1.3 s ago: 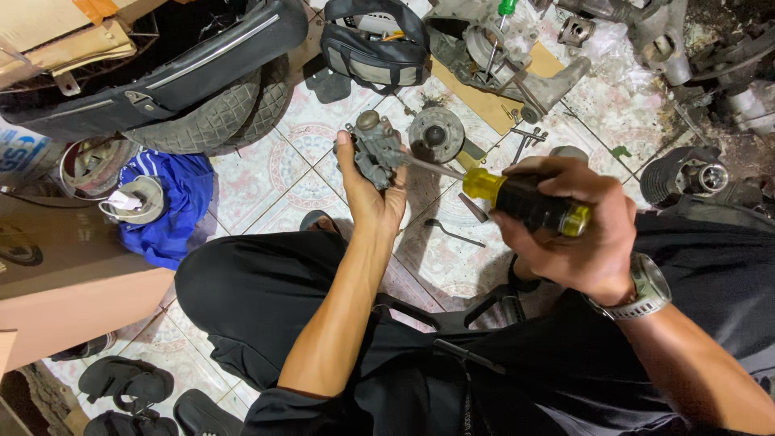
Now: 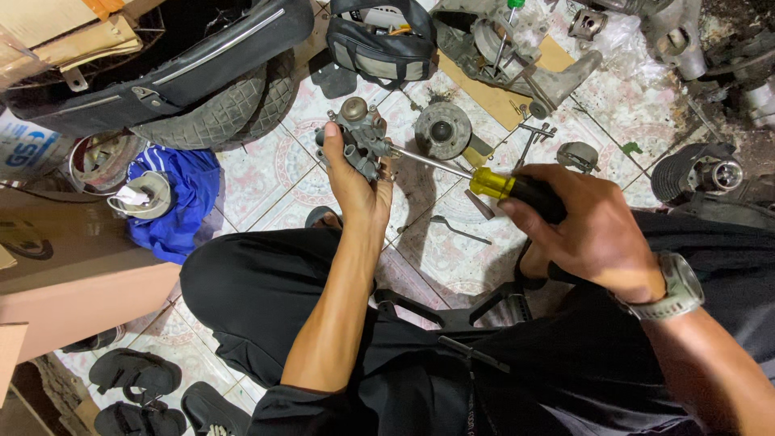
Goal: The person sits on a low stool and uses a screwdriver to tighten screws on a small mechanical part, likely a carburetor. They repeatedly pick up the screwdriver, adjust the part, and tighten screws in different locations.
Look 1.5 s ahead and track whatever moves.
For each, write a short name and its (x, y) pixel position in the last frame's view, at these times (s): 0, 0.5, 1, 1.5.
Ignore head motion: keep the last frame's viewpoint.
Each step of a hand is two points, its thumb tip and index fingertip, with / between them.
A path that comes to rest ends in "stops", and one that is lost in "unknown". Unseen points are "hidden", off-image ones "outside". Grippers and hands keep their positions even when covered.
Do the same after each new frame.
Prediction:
gray metal carburetor: (360, 139) (353, 135) (354, 136) (408, 153)
left hand: (331, 126)/(355, 115) (326, 123)/(343, 117) (333, 126)/(348, 122) (383, 138)/(406, 135)
right hand: (505, 212)/(515, 174) (498, 223)/(515, 175) (505, 211)/(504, 182) (493, 216)/(496, 180)

